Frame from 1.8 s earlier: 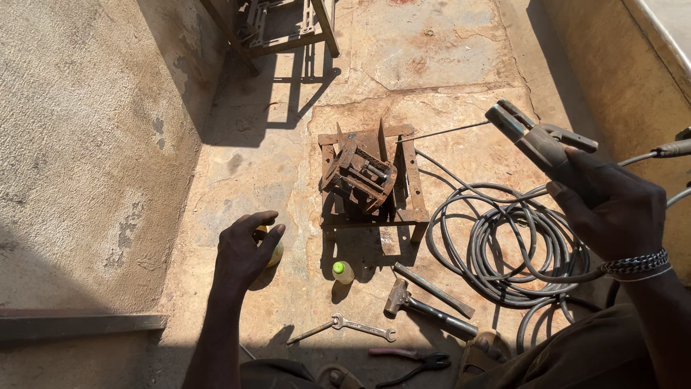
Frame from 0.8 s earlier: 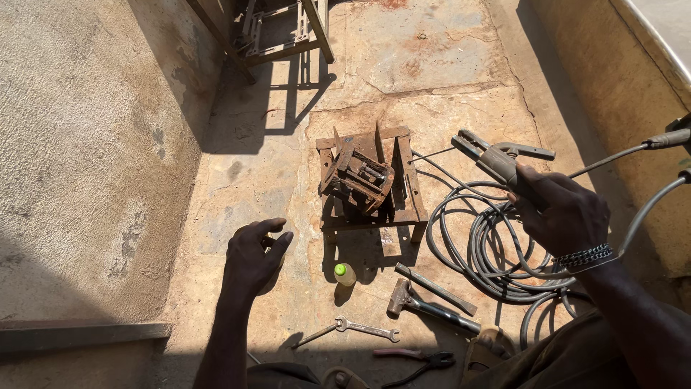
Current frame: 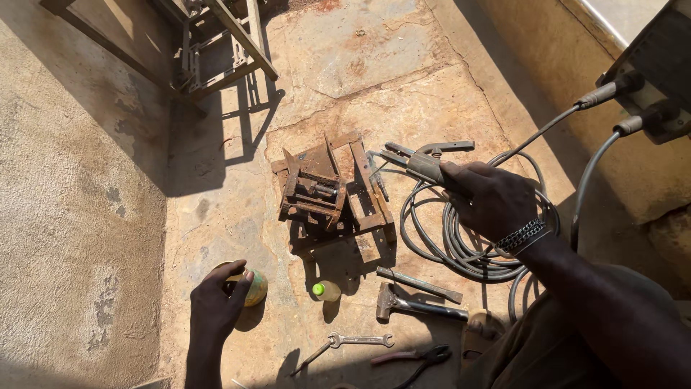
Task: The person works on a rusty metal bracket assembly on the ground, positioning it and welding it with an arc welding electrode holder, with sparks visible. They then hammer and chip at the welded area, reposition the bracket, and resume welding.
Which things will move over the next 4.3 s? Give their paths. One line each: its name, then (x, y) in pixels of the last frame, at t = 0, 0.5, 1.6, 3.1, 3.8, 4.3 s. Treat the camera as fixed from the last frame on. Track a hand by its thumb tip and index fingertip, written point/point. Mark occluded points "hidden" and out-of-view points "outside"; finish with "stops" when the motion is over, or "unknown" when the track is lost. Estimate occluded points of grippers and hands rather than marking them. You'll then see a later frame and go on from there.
welding electrode holder with rod: (425, 166) (418, 160) (508, 152) (479, 115) stops
left hand: (250, 274)/(243, 262) (242, 278)/(234, 266) (272, 263)/(262, 252) stops
right hand: (446, 193)/(442, 164) (437, 195)/(440, 161) (539, 184)/(543, 153) (513, 137)/(510, 101) stops

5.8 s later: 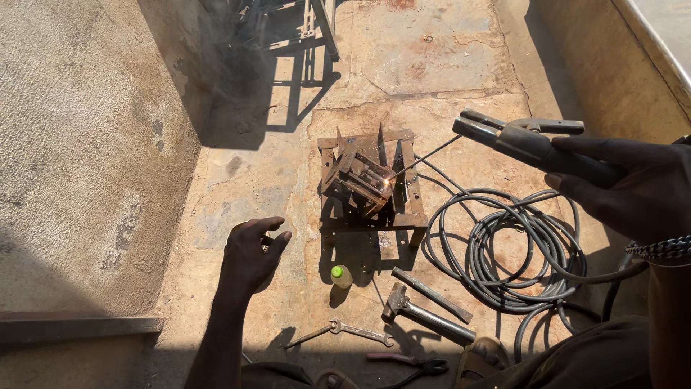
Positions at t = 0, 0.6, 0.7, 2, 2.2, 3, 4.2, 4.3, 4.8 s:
welding electrode holder with rod: (529, 146) (526, 145) (527, 146) (621, 141) (617, 158) (517, 265) (482, 226) (479, 225) (471, 227)
left hand: (290, 235)/(281, 222) (289, 235)/(280, 222) (289, 235)/(280, 222) (289, 236)/(280, 223) (288, 238)/(279, 224) (293, 235)/(284, 221) (279, 222)/(269, 211) (280, 222)/(270, 209) unknown
right hand: (553, 174)/(561, 136) (553, 175)/(562, 136) (553, 175)/(563, 137) (604, 188)/(623, 163) (608, 202)/(617, 176) (560, 288)/(549, 240) (514, 240)/(512, 214) (511, 237)/(507, 214) (505, 237)/(496, 213)

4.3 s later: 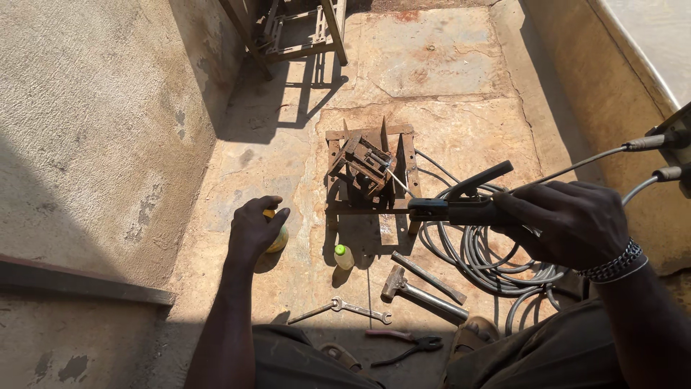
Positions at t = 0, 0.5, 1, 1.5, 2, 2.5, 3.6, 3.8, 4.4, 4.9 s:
welding electrode holder with rod: (473, 211) (466, 213) (462, 213) (461, 213) (462, 213) (449, 223) (462, 215) stops
right hand: (502, 221)/(499, 200) (498, 222)/(488, 199) (493, 224)/(485, 201) (490, 225)/(484, 202) (492, 224)/(484, 201) (480, 233)/(475, 211) (490, 231)/(487, 205) stops

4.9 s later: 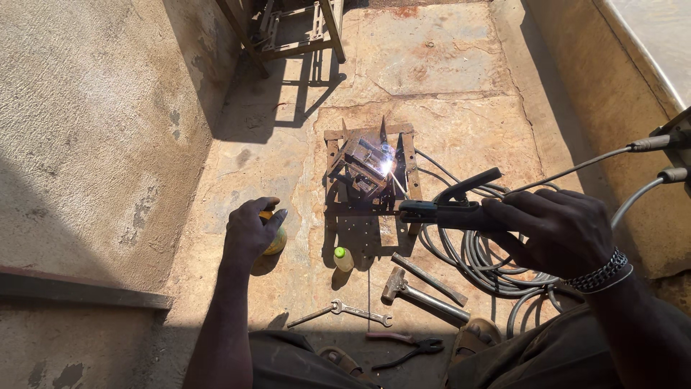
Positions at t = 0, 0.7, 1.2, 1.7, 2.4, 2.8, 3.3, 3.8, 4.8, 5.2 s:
welding electrode holder with rod: (461, 215) (539, 95) hidden hidden (566, 164) (549, 166) (534, 157) (561, 135) (560, 107) (564, 120)
left hand: (285, 212)/(275, 202) (284, 226)/(273, 214) (279, 238)/(269, 224) (283, 241)/(274, 227) (283, 242)/(274, 228) (284, 242)/(275, 229) (284, 241)/(275, 230) (283, 249)/(274, 234) (345, 140)/(327, 147) (353, 153)/(332, 144)
right hand: (491, 229)/(488, 204) (567, 128)/(584, 116) unknown

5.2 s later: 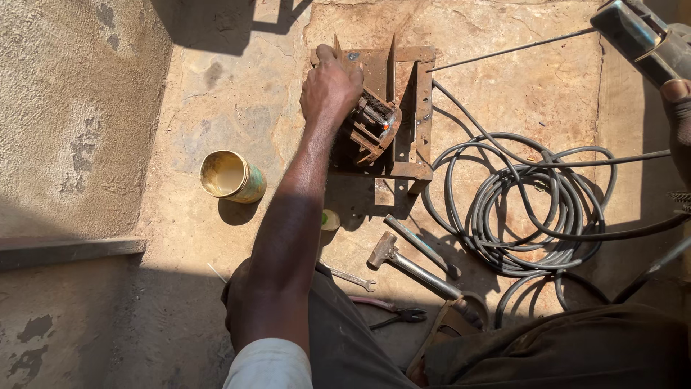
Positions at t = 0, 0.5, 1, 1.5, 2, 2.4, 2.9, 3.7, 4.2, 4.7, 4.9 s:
welding electrode holder with rod: (652, 45) (634, 56) (617, 67) (600, 77) (580, 76) (573, 76) (573, 76) (575, 77) (579, 84) (581, 77) (581, 76)
rusty flanged metal bracket assembly: (362, 113) (372, 89) (371, 93) (356, 91) stops
left hand: (356, 72)/(331, 57) (370, 82)/(344, 40) (361, 56)/(340, 45) (232, 63)/(243, 77) (217, 72)/(232, 83) (214, 74)/(229, 85) (216, 75)/(229, 85) (218, 76)/(231, 86) stops

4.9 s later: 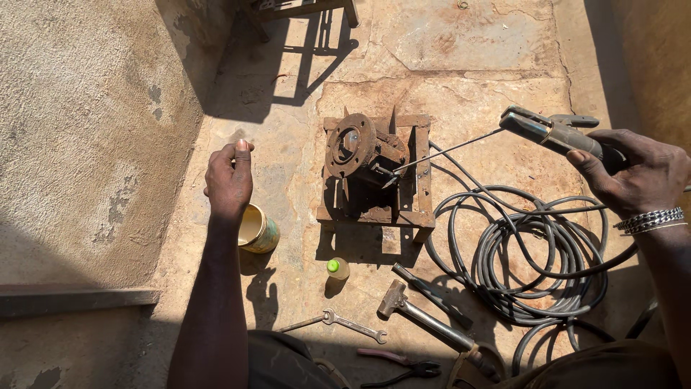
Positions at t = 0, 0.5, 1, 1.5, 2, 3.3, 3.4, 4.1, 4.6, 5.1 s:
welding electrode holder with rod: (560, 137) (558, 139) (558, 138) (556, 138) (559, 134) (534, 169) (535, 179) (510, 189) (490, 209) (490, 209)
left hand: (244, 142)/(249, 149) (243, 143)/(249, 151) (243, 143)/(249, 150) (243, 142)/(249, 151) (239, 147)/(245, 152) (189, 217)/(152, 192) (201, 214)/(166, 189) (257, 208)/(232, 183) (282, 186)/(252, 160) (317, 306)/(304, 287)
right hand: (575, 154)/(594, 144) (572, 157)/(594, 147) (572, 157)/(594, 147) (570, 158)/(592, 148) (570, 149)/(593, 139) (525, 162)/(522, 170) (527, 166)/(523, 173) (503, 182)/(524, 194) (410, 273)/(411, 275) (435, 278)/(434, 268)

